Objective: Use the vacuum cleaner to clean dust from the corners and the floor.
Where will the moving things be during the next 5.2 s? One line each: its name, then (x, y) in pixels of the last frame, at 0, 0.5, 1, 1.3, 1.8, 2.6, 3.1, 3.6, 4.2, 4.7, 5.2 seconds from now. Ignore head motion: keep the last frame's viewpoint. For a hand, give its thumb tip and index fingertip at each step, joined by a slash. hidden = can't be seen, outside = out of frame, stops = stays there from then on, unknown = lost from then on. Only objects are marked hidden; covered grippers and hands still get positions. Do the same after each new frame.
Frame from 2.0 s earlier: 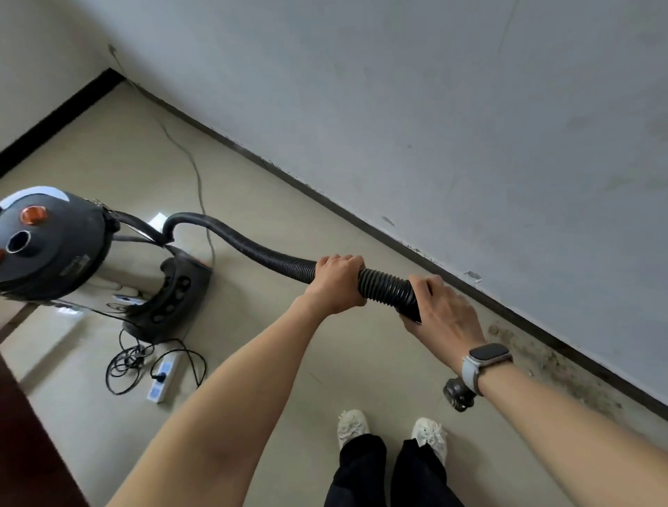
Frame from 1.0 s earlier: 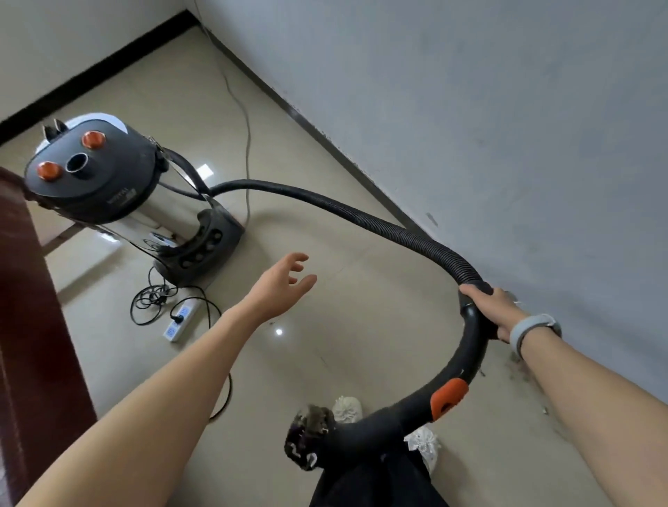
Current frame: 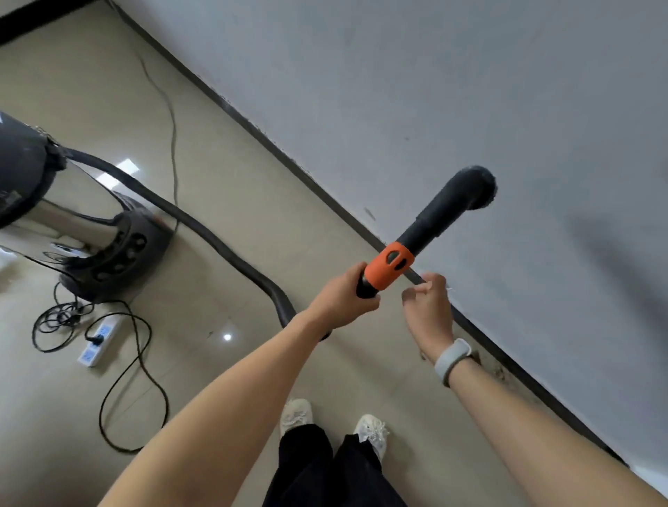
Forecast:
black vacuum hose and wand with orange collar: (388, 266) (398, 349) (395, 371) (375, 359) (383, 368) (396, 328) (405, 339) (418, 334) (451, 360) (462, 367) (429, 337)
left hand: (376, 296)/(372, 285) (375, 359)/(379, 347) (388, 380)/(378, 368) (367, 365)/(361, 354) (379, 377)/(373, 361) (391, 338)/(386, 333) (399, 347)/(396, 341) (393, 346)/(385, 338) (404, 368)/(401, 358) (416, 373)/(414, 360) (400, 354)/(392, 344)
right hand: (409, 290)/(418, 280) (410, 356)/(409, 329) (404, 376)/(405, 356) (390, 368)/(392, 354) (399, 358)/(392, 365) (408, 310)/(406, 319) (422, 323)/(414, 332) (409, 327)/(410, 331) (439, 352)/(438, 353) (451, 358)/(452, 360) (420, 330)/(419, 334)

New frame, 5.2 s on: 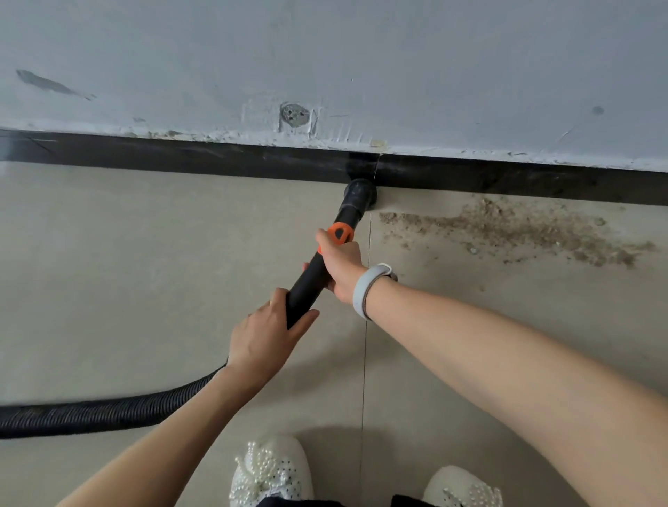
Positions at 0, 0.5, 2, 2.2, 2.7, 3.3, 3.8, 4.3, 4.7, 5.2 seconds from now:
black vacuum hose and wand with orange collar: (339, 234) (337, 265) (341, 258) (354, 259) (370, 282) (382, 336) (430, 336) (365, 303) (374, 246) (409, 301)
left hand: (312, 306)/(286, 303) (302, 335)/(282, 333) (318, 307)/(302, 317) (329, 307)/(313, 316) (340, 327)/(324, 334) (346, 383)/(325, 381) (391, 371)/(368, 360) (331, 347)/(308, 351) (349, 288)/(332, 300) (377, 344)/(354, 348)
right hand: (316, 236)/(326, 246) (325, 257)/(321, 273) (325, 254)/(328, 268) (337, 255)/(340, 270) (353, 273)/(353, 288) (365, 328)/(369, 339) (414, 322)/(414, 329) (351, 293)/(351, 304) (357, 237)/(360, 253) (394, 290)/(397, 303)

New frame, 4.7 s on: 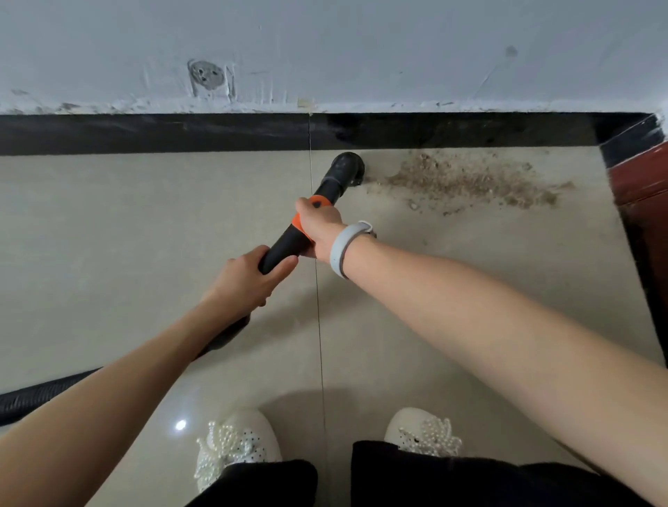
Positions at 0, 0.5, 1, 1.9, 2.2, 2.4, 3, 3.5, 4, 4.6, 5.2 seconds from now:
black vacuum hose and wand with orange collar: (312, 211) (353, 262) (378, 270) (374, 248) (382, 309) (366, 308) (350, 216) (398, 204) (431, 199) (483, 193) (557, 186)
left hand: (291, 257)/(276, 271) (325, 307)/(304, 315) (344, 305)/(323, 306) (346, 293)/(326, 294) (344, 347)/(320, 343) (330, 344)/(302, 339) (325, 254)/(305, 260) (378, 239)/(356, 243) (413, 231)/(388, 233) (466, 219)/(440, 218) (538, 212)/(509, 210)
right hand: (294, 204)/(300, 220) (338, 253)/(341, 265) (363, 259)/(362, 269) (359, 240)/(360, 254) (365, 298)/(364, 307) (350, 293)/(350, 305) (331, 206)/(337, 218) (381, 195)/(380, 206) (412, 188)/(412, 200) (465, 179)/(460, 193) (537, 176)/(535, 185)

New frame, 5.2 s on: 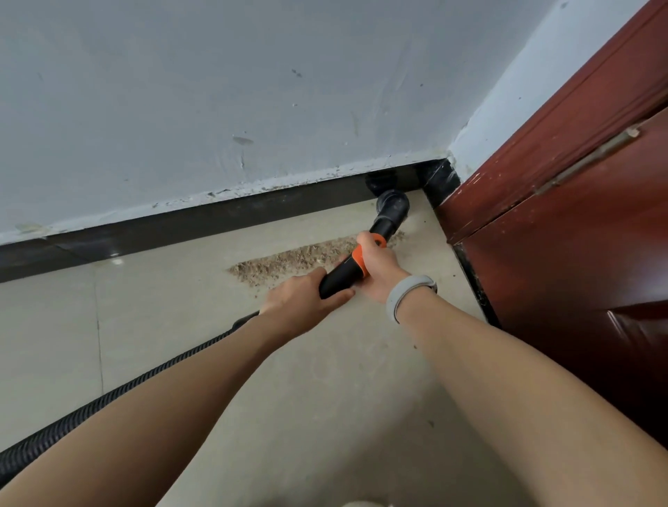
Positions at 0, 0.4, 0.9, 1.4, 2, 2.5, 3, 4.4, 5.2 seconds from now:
black vacuum hose and wand with orange collar: (368, 251) (401, 245) (405, 304) (422, 337) (358, 378) (406, 378) (366, 358) (361, 455) outside
left hand: (349, 287)/(325, 288) (383, 285)/(357, 285) (381, 349)/(355, 344) (393, 380)/(370, 370) (327, 432)/(305, 423) (377, 420)/(352, 410) (341, 413)/(320, 407) outside/(294, 503) outside
right hand: (353, 240)/(355, 249) (384, 237)/(385, 246) (389, 296)/(388, 301) (406, 322)/(403, 331) (348, 354)/(350, 367) (419, 350)/(410, 360) (380, 328)/(371, 339) (375, 412)/(370, 427) outside

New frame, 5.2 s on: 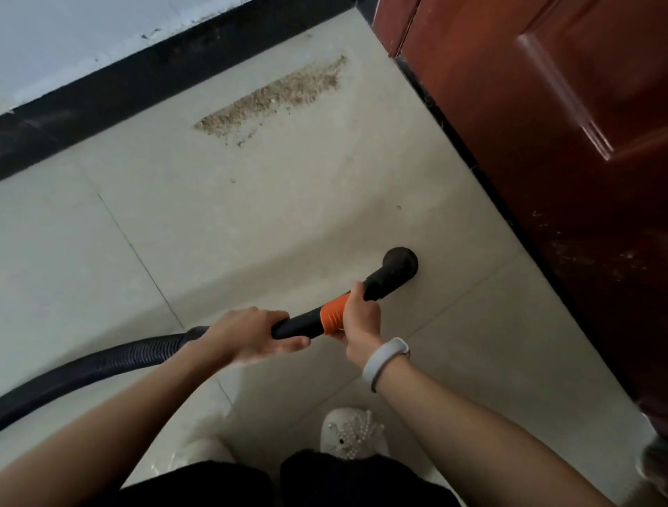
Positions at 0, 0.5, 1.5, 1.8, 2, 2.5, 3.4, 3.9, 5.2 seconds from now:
black vacuum hose and wand with orange collar: (337, 313) (235, 329) (262, 323) (230, 329) (276, 329) (392, 351) (395, 394) (327, 340) (278, 292)
left hand: (306, 336)/(281, 334) (203, 361)/(184, 371) (248, 346)/(215, 359) (225, 357)/(195, 370) (267, 356)/(234, 360) (377, 370)/(342, 353) (373, 411)/(345, 384) (312, 362)/(282, 356) (259, 313)/(220, 320)
right hand: (354, 285)/(347, 299) (249, 299)/(256, 308) (277, 293)/(278, 302) (240, 296)/(246, 305) (295, 301)/(295, 307) (405, 328)/(398, 338) (409, 367)/(400, 380) (346, 314)/(339, 327) (291, 268)/(289, 288)

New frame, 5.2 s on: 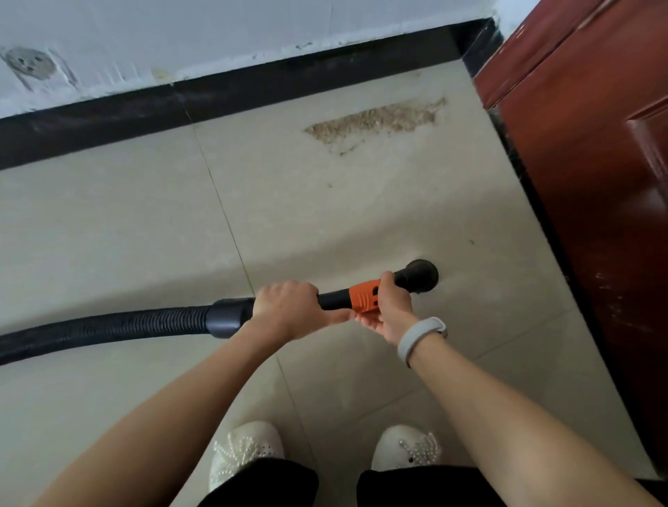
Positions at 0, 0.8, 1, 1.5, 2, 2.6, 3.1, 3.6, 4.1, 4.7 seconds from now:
black vacuum hose and wand with orange collar: (366, 296) (256, 200) (239, 174) (282, 155) (297, 162) (325, 151) (366, 135) (401, 121) (439, 110) (449, 149)
left hand: (353, 312)/(308, 310) (236, 238)/(217, 258) (230, 223)/(216, 244) (272, 207)/(263, 226) (297, 213)/(294, 240) (329, 200)/(327, 230) (365, 180)/(357, 208) (395, 163)/(383, 190) (429, 148)/(412, 172) (438, 185)/(414, 190)
right hand: (380, 277)/(370, 295) (234, 186)/(260, 198) (213, 165)/(242, 177) (265, 162)/(267, 172) (274, 170)/(282, 184) (303, 162)/(314, 176) (344, 141)/(349, 140) (378, 128)/(380, 140) (417, 116)/(421, 125) (429, 138)/(426, 151)

